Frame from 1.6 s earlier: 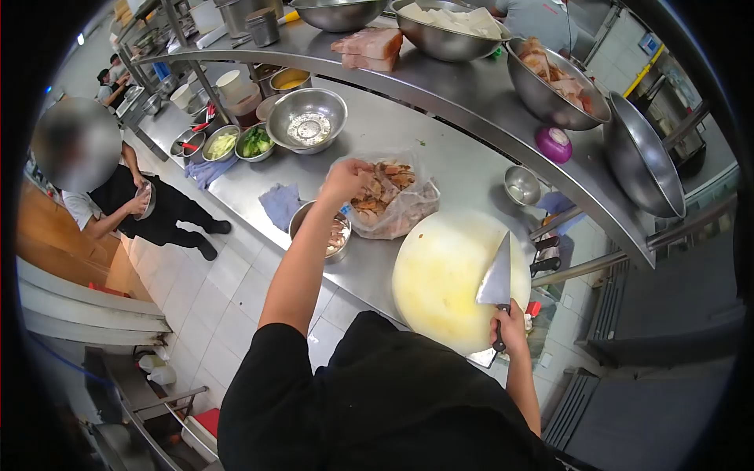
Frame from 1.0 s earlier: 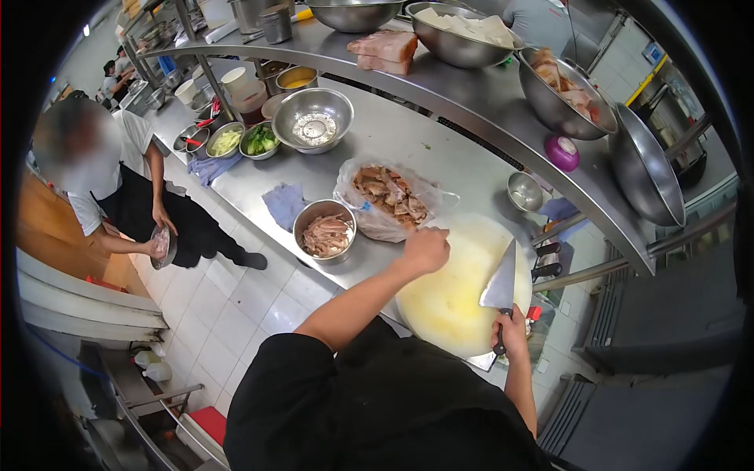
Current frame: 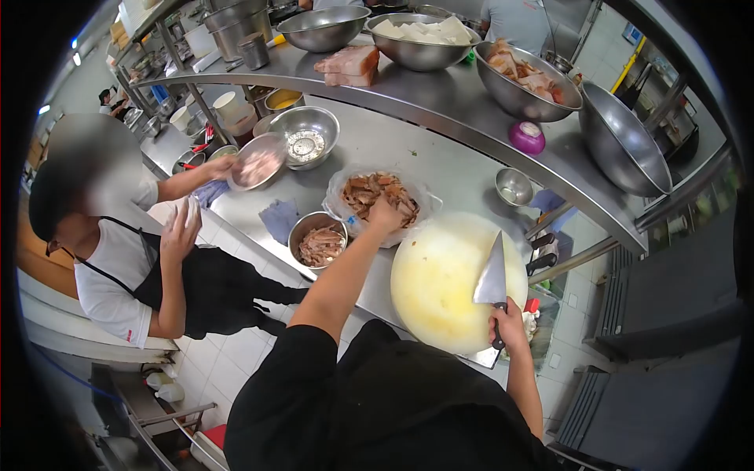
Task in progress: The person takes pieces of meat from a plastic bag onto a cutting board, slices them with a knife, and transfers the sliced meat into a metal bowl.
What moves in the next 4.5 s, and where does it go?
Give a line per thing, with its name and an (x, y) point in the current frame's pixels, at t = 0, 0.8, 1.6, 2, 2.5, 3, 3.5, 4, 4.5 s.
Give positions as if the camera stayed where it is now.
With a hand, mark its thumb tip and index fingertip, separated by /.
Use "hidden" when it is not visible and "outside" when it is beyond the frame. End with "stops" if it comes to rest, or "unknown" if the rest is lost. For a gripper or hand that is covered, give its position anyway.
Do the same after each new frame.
kitchen knife with black handle: (494, 285) (493, 285) (486, 289) (475, 297) (464, 291) (464, 285) (464, 296) (454, 290) (455, 289)
left hand: (396, 208)/(388, 200) (383, 214)/(380, 198) (458, 306)/(460, 293) (447, 292)/(449, 287) (445, 294)/(449, 286) (446, 295)/(446, 286) (442, 294)/(444, 288) stops
right hand: (494, 311)/(493, 307) (493, 313)/(494, 308) (497, 313)/(501, 304) (495, 322)/(500, 315) (481, 311)/(489, 308) (486, 300)/(489, 296) (476, 311)/(485, 308) (472, 306)/(480, 305) (472, 305)/(481, 302)

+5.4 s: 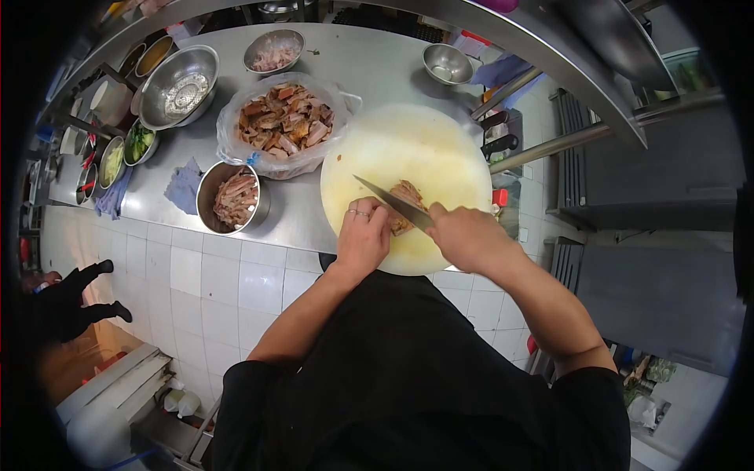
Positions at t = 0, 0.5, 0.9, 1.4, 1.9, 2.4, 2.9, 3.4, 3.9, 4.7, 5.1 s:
kitchen knife with black handle: (408, 211) (398, 213) (406, 225) (410, 226) (405, 218) (433, 224) (272, 208) (427, 218) (433, 216) (402, 216) (403, 219)
brown chunk of cooked meat: (403, 205) (404, 203) (403, 203) (404, 202) (408, 198) (410, 195) (241, 190) hidden hidden hidden hidden
left hand: (384, 221)/(386, 213) (383, 217)/(386, 213) (380, 219)/(384, 216) (379, 220)/(383, 217) (383, 225)/(383, 216) (437, 228)/(425, 188) (229, 173)/(229, 177) (317, 126)/(319, 111) (298, 112)/(296, 109) (392, 231)/(395, 227) (389, 236)/(394, 233)
right hand: (429, 232)/(443, 225) (418, 239)/(430, 232) (428, 249)/(441, 240) (430, 248)/(446, 246) (424, 230)/(429, 222) (433, 247)/(434, 245) (283, 232)/(293, 230) (431, 250)/(435, 249) (437, 247)/(439, 247) (432, 230)/(440, 221) (440, 235)/(439, 225)

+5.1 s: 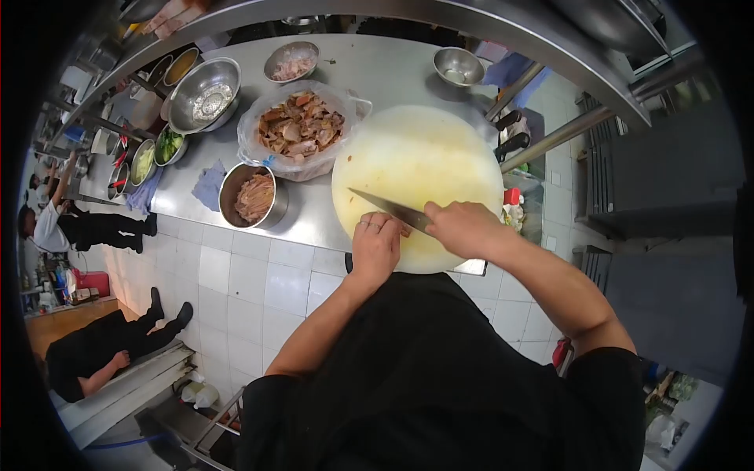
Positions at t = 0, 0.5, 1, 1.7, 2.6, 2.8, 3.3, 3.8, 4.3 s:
kitchen knife with black handle: (405, 214) (399, 216) (434, 216) (420, 214) (440, 213) (439, 221) (482, 227) (301, 197) (404, 196)
small meat piece with orange skin: (402, 228) (401, 232) (407, 220) (408, 224) (403, 223) (403, 223) (417, 221) (272, 180) hidden
left hand: (395, 232)/(398, 229) (394, 234)/(395, 230) (402, 224)/(401, 210) (398, 217)/(401, 211) (386, 228)/(382, 212) (389, 229)/(384, 211) (425, 228)/(408, 199) (283, 192)/(271, 177) (256, 165)/(252, 151)
right hand: (441, 231)/(442, 221) (430, 228)/(436, 221) (460, 234)/(469, 228) (446, 229)/(455, 221) (469, 240)/(478, 230) (466, 239)/(475, 231) (493, 245)/(491, 248) (311, 224)/(318, 225) (408, 223)/(413, 220)

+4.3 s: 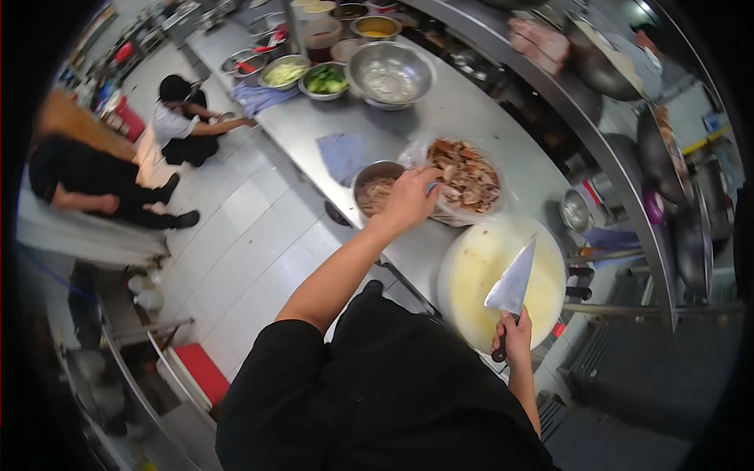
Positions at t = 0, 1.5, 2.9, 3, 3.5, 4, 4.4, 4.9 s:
kitchen knife with black handle: (511, 290) (522, 302) (520, 301) (520, 300) (518, 302) (533, 313) (535, 319) (526, 307)
pale pink piece of meat: hidden hidden hidden hidden (498, 197) (504, 293) stops
left hand: (436, 186)/(441, 173) (472, 176)/(467, 172) (488, 179)/(485, 172) (487, 175)/(486, 168) (498, 198)/(502, 190) (506, 293)/(509, 279) (514, 286)/(516, 277) (498, 293)/(505, 283)
right hand: (503, 310)/(505, 309) (507, 320)/(509, 321) (507, 321)/(508, 319) (507, 321)/(508, 318) (509, 330)/(514, 321) (533, 338)/(533, 330) (535, 350)/(538, 337) (533, 337)/(536, 329)

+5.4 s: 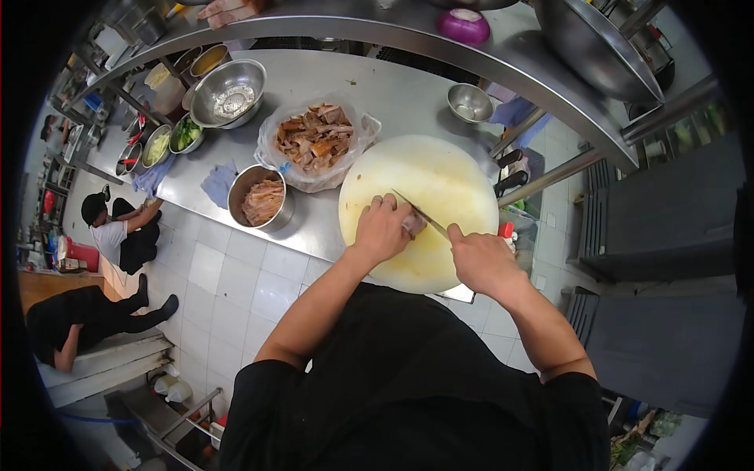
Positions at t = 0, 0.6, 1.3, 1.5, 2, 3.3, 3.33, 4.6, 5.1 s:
kitchen knife with black handle: (432, 223) (427, 219) (413, 222) (430, 212) (430, 233) (437, 224) (445, 224) (271, 182) (448, 214)
pale pink piece of meat: (412, 223) (411, 227) (409, 229) (410, 235) (404, 241) (411, 251) (410, 250) (254, 196) hidden
left hand: (401, 231)/(407, 212) (406, 238)/(405, 218) (402, 239)/(401, 225) (399, 235)/(397, 222) (394, 245)/(392, 235) (411, 254)/(408, 246) (407, 253)/(403, 245) (251, 201)/(242, 191) (384, 243)/(390, 232)
right hand: (462, 253)/(461, 242) (457, 239)/(456, 234) (443, 246)/(447, 239) (449, 232)/(453, 228) (457, 260)/(458, 254) (457, 237)/(457, 240) (464, 238)/(462, 242) (282, 199)/(289, 196) (448, 237)/(449, 237)

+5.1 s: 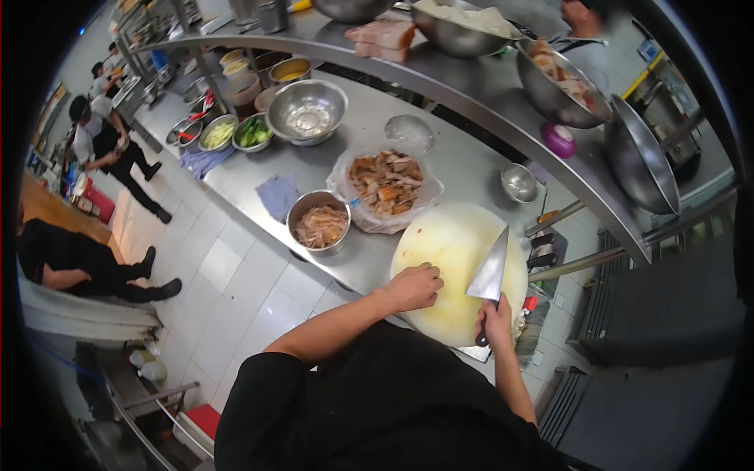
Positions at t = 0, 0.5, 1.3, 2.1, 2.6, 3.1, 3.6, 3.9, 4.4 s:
kitchen knife with black handle: (489, 280) (495, 278) (493, 277) (487, 280) (473, 286) (478, 288) (467, 281) (465, 281) (457, 283)
left hand: (430, 295)/(437, 286) (413, 282)/(417, 271) (420, 166)/(407, 165) (457, 298)/(459, 287) (452, 290)/(459, 284) (450, 289)/(456, 285) (448, 291)/(453, 286) (447, 290)/(450, 289) (442, 292)/(447, 289)

